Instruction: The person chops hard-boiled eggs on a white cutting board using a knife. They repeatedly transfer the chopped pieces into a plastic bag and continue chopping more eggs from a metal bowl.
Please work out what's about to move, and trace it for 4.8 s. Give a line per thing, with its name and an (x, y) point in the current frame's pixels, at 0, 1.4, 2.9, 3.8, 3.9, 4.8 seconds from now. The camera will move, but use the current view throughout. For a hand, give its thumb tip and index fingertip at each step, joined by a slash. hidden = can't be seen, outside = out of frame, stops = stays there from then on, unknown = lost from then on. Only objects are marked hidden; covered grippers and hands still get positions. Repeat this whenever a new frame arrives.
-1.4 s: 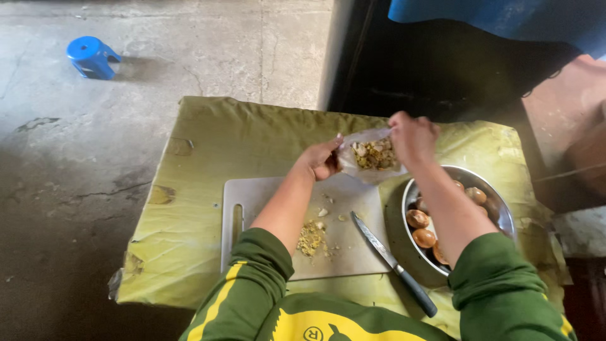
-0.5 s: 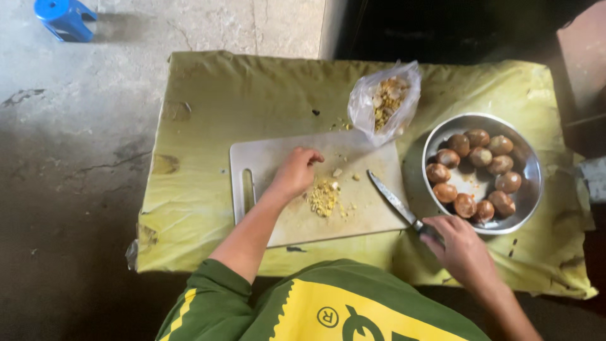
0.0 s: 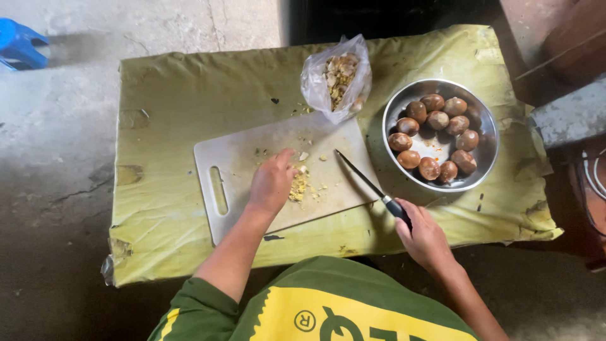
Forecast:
black-handled kitchen knife: (381, 195) (312, 207) (280, 212) (319, 195) (318, 197) (302, 186)
brown hard-boiled egg: (400, 142) (297, 136) (225, 146) (262, 157) (273, 163) (271, 168)
pile of chopped egg pieces: (298, 185) (289, 181) (309, 154) stops
left hand: (297, 169)/(296, 152) (297, 149)/(308, 137) (243, 158)/(237, 135) (278, 167)/(272, 146) (289, 173)/(283, 153) (282, 176)/(283, 163)
right hand: (399, 221)/(402, 200) (340, 225)/(323, 209) (296, 239)/(287, 216) (333, 221)/(324, 199) (331, 224)/(324, 198) (309, 221)/(306, 190)

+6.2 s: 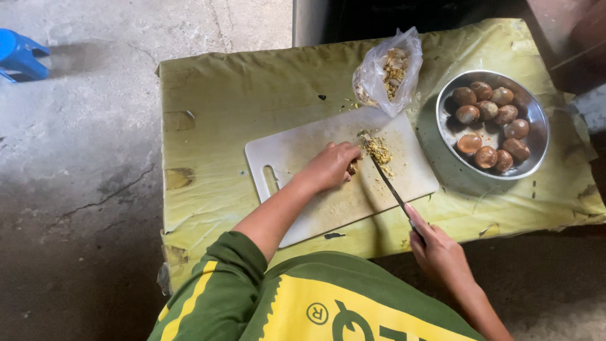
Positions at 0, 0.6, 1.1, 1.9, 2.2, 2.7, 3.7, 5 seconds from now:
black-handled kitchen knife: (396, 196) (393, 193) (392, 191) (383, 185) (393, 192) (386, 192) (373, 192) (372, 193)
left hand: (349, 179)/(358, 159) (363, 174)/(357, 156) (355, 170)/(362, 159) (363, 181)/(371, 167) (364, 180)/(371, 165) (357, 172)/(360, 160) (355, 173)/(357, 164) (353, 174)/(355, 165)
right hand: (411, 237)/(409, 207) (407, 232)/(404, 199) (413, 223)/(399, 190) (399, 213)/(386, 184) (417, 220)/(403, 194) (397, 223)/(394, 194) (383, 226)/(380, 194) (381, 225)/(377, 194)

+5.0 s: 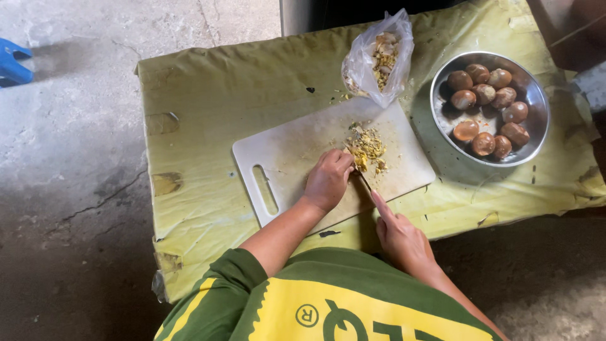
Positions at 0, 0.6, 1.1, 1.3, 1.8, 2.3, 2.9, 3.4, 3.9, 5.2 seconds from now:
brown hard-boiled egg: (351, 164) (349, 165) (348, 167) (346, 167) (346, 167) (345, 166) (343, 167) (344, 164) (343, 164) (341, 172)

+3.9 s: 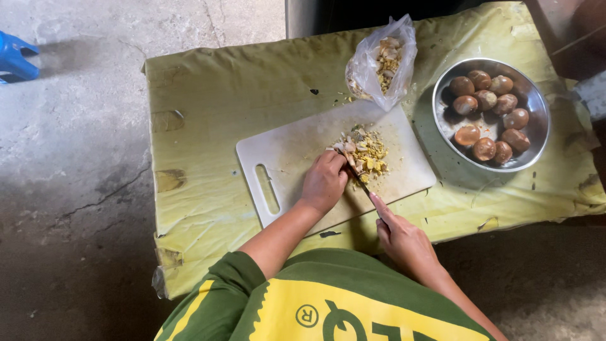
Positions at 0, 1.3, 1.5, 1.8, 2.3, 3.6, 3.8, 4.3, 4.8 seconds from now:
black-handled kitchen knife: (365, 189) (366, 198) (363, 196) (367, 195) (366, 201) (376, 189) (385, 184) (387, 194) (378, 188)
pile of chopped egg pieces: (363, 153) (363, 153) (363, 153) (363, 153) (363, 153) (367, 157) (377, 153) (375, 145) (375, 145)
left hand: (344, 172)/(345, 164) (347, 181)/(342, 167) (346, 177)/(343, 167) (341, 174)/(341, 169) (338, 171)/(337, 168) (344, 141)/(346, 137) (349, 139)/(352, 135) (431, 126)/(439, 121) (428, 123)/(437, 116)
right hand: (379, 225)/(375, 193) (379, 229)/(375, 198) (375, 227)/(370, 195) (382, 231)/(376, 199) (380, 234)/(375, 201) (388, 206)/(376, 183) (396, 200)/(384, 176) (402, 209)/(388, 190) (403, 208)/(389, 189)

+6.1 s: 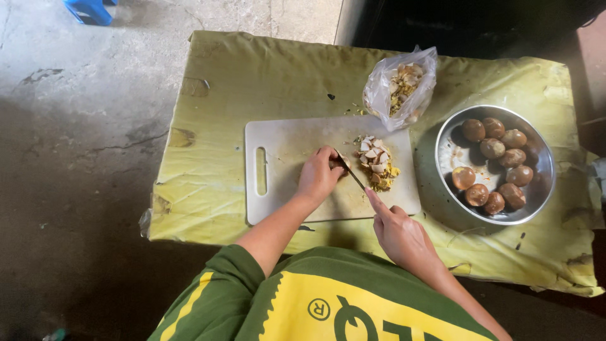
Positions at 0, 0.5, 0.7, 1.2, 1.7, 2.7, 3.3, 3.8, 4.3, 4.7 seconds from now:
black-handled kitchen knife: (363, 187) (362, 186) (366, 189) (390, 198) (379, 194) (375, 190) (374, 198) (369, 193) stops
brown hard-boiled egg: (337, 164) (348, 170) (347, 168) (353, 176) (358, 171) (355, 171) (352, 171) (348, 172) stops
left hand: (342, 169)/(334, 156) (347, 179)/(358, 170) (347, 177)/(357, 171) (347, 178)/(352, 169) (355, 176)/(356, 166) (350, 174)/(352, 169) (350, 173)/(349, 167) (350, 173)/(347, 169) (348, 175)/(346, 170) (345, 176)/(346, 168)
right hand: (378, 220)/(370, 188) (376, 217)/(366, 186) (383, 221)/(373, 191) (405, 232)/(401, 200) (390, 228)/(386, 201) (389, 225)/(381, 198) (385, 229)/(378, 202) (382, 225)/(374, 199) stops

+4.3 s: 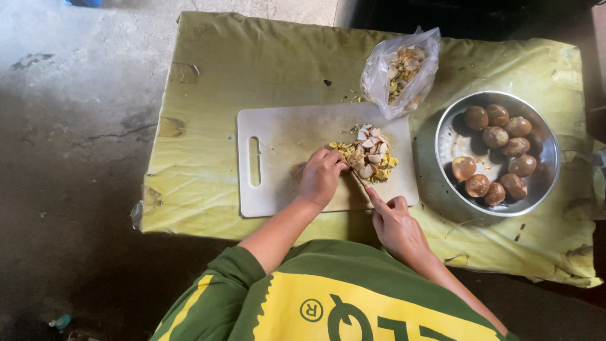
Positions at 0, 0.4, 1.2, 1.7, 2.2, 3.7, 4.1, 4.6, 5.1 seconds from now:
black-handled kitchen knife: (364, 187) (362, 188) (363, 192) (361, 190) (366, 193) (383, 189) (395, 199) (375, 198) (364, 198)
brown hard-boiled egg: (343, 165) (340, 166) (339, 168) (338, 167) (341, 169) (346, 164) (355, 159) hidden hidden
pile of chopped egg pieces: (370, 153) (370, 153) (370, 153) (370, 153) (370, 153) (370, 153) (370, 153) (375, 160) (349, 152)
left hand: (343, 167)/(341, 161) (341, 168)/(341, 160) (339, 168)/(338, 163) (338, 168)/(338, 162) (340, 170)/(340, 165) (345, 169)/(349, 166) (348, 156)/(358, 147) (354, 144)/(358, 139) (426, 157)/(426, 158)
right hand: (378, 216)/(370, 189) (375, 216)/(368, 189) (375, 220)/(367, 193) (375, 221)/(368, 193) (379, 220)/(373, 193) (399, 209)/(393, 188) (415, 212)/(406, 200) (385, 213)/(378, 191) (376, 216)/(373, 200)

